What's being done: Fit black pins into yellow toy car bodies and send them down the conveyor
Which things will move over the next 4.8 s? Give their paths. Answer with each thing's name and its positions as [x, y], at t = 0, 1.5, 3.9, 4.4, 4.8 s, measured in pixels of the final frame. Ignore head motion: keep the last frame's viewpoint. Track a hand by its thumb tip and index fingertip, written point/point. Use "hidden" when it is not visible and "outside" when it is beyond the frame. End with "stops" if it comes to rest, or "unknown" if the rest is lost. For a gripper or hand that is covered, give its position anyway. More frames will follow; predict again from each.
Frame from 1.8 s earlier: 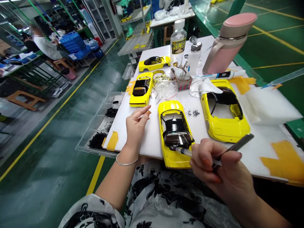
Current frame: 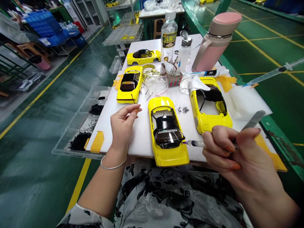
syringe with purple needle hub: [211, 145] [238, 131] [282, 94] stops
metal tweezers: [248, 127] [301, 110] [243, 147] [215, 151] [199, 153]
thin black pin: [133, 99] [135, 99] [166, 155] [177, 169] [173, 147]
left hand: [139, 109]/[140, 105] [140, 109]/[140, 106] [157, 160]/[164, 159] [166, 171]/[172, 170] [147, 146]/[150, 146]
right hand: [257, 125]/[231, 154] outside/[262, 142] [236, 148]/[236, 141] [190, 165]/[186, 168] [184, 148]/[182, 149]

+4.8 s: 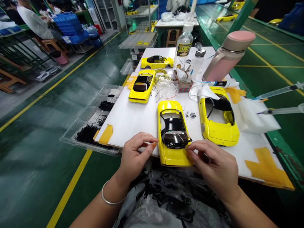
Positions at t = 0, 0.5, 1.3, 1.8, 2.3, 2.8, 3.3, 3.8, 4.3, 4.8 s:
metal tweezers: [205, 156] [201, 154] [195, 151] [194, 160] [272, 148] [222, 115] [220, 120] [220, 121] stops
left hand: [155, 143]/[158, 143] [157, 140]/[160, 139] [164, 143]/[166, 122] [164, 144]/[167, 122] [166, 138]/[162, 120] [169, 141]/[164, 123] [166, 142]/[164, 128] stops
right hand: [190, 150]/[188, 150] [189, 149]/[187, 149] [191, 146]/[189, 146] [191, 151]/[186, 146] [239, 133]/[217, 131] [205, 117]/[205, 117] [205, 120]/[203, 121] [206, 122]/[203, 122] stops

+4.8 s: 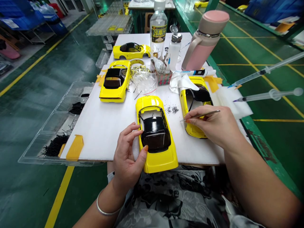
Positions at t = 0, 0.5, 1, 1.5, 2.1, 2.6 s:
metal tweezers: [200, 116] [208, 132] [195, 156] [194, 157] [183, 147] [176, 141]
right hand: [188, 118]/[184, 118] [193, 127]/[186, 129] [184, 141]/[174, 140] [182, 143]/[172, 143] [188, 139]/[179, 129] [179, 141]/[171, 128]

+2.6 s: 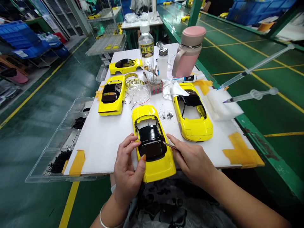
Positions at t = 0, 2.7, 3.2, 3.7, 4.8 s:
yellow toy car body: [192, 112] [196, 27] [119, 153] [147, 146] [138, 134]
syringe with purple needle hub: [252, 96] [252, 96] [252, 96] [254, 95] [259, 93]
metal tweezers: [172, 147] hidden [296, 90] [287, 89] [268, 85]
left hand: [143, 157]/[140, 144] [195, 30]/[182, 45] [159, 140]/[133, 146] [172, 149]/[156, 147] [128, 123]/[133, 121]

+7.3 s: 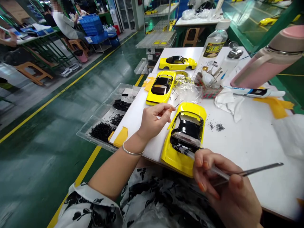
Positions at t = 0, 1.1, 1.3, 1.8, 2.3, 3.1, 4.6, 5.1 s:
syringe with purple needle hub: [209, 166] [214, 167] [228, 167] [244, 169] [244, 164] [296, 155] hidden outside
metal tweezers: [249, 172] [255, 171] [270, 173] [298, 175] [291, 164] outside hidden outside
left hand: [174, 109]/[176, 112] [172, 109]/[174, 111] [172, 109]/[174, 112] [172, 109]/[174, 111] [171, 109]/[174, 111] [170, 108]/[172, 109] [168, 107]/[169, 108] [169, 110]/[170, 111]
right hand: [239, 175]/[204, 169] [242, 171]/[208, 168] [268, 170]/[224, 170] [289, 168]/[243, 168] [275, 157]/[240, 163] outside/[296, 154] unknown

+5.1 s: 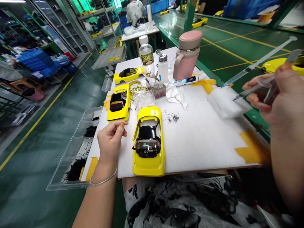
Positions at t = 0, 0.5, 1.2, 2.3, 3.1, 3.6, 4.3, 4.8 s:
metal tweezers: [281, 76] [256, 109] [191, 120] [190, 120] [192, 119] [192, 121] [190, 122] [190, 123]
right hand: [278, 70]/[248, 84] [241, 98]/[213, 113] [177, 123]/[175, 123] [178, 123]/[175, 123] [179, 121]/[178, 121] [179, 123]/[176, 124] stops

